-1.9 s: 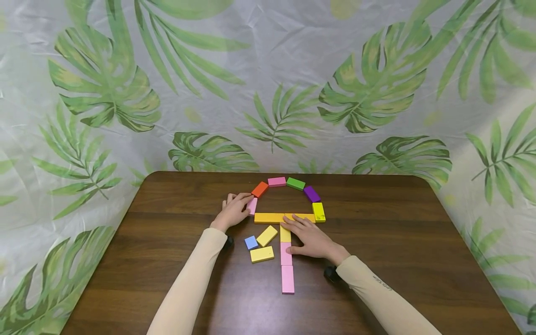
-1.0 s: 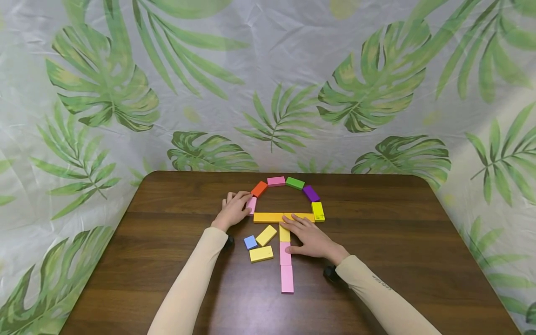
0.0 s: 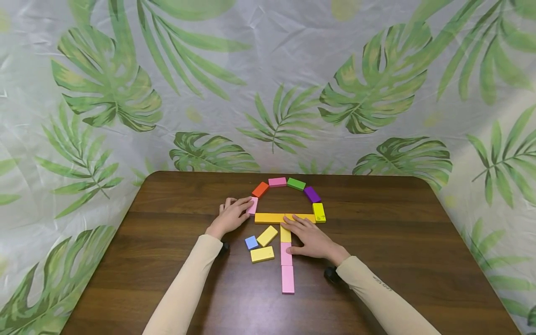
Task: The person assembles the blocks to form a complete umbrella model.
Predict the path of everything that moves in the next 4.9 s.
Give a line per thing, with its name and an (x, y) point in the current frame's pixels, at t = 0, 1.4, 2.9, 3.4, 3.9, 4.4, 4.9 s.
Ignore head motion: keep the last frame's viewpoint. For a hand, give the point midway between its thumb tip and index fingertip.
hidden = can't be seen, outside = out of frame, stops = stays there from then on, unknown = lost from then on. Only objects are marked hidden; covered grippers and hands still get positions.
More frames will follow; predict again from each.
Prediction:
pale yellow block: (262, 254) (262, 254) (261, 265) (261, 275) (262, 296) (271, 308) (278, 310)
left hand: (256, 207) (262, 249) (265, 267) (263, 275) (264, 296) (274, 309) (285, 311)

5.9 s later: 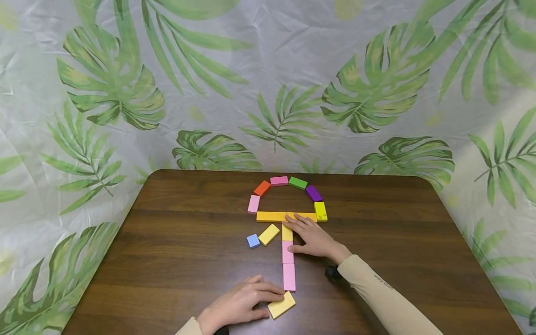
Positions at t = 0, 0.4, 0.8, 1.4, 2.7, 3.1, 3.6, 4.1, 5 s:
pale yellow block: (269, 234) (269, 234) (269, 234) (269, 234) (270, 235) (270, 235) (266, 239) (262, 262) (255, 291)
left hand: (281, 304) (279, 308) (279, 308) (271, 252) (278, 236) (276, 236) (272, 240) (267, 262) (260, 285)

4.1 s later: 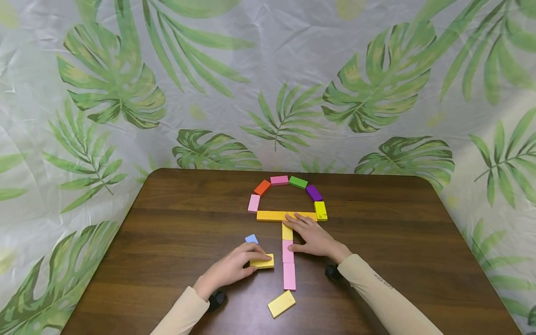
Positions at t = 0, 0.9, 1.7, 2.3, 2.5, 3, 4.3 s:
pale yellow block: (262, 262) (255, 290) (253, 299) (258, 302) (259, 300) stops
left hand: (267, 261) (261, 284) (257, 294) (262, 295) (263, 292) (263, 289) (256, 245)

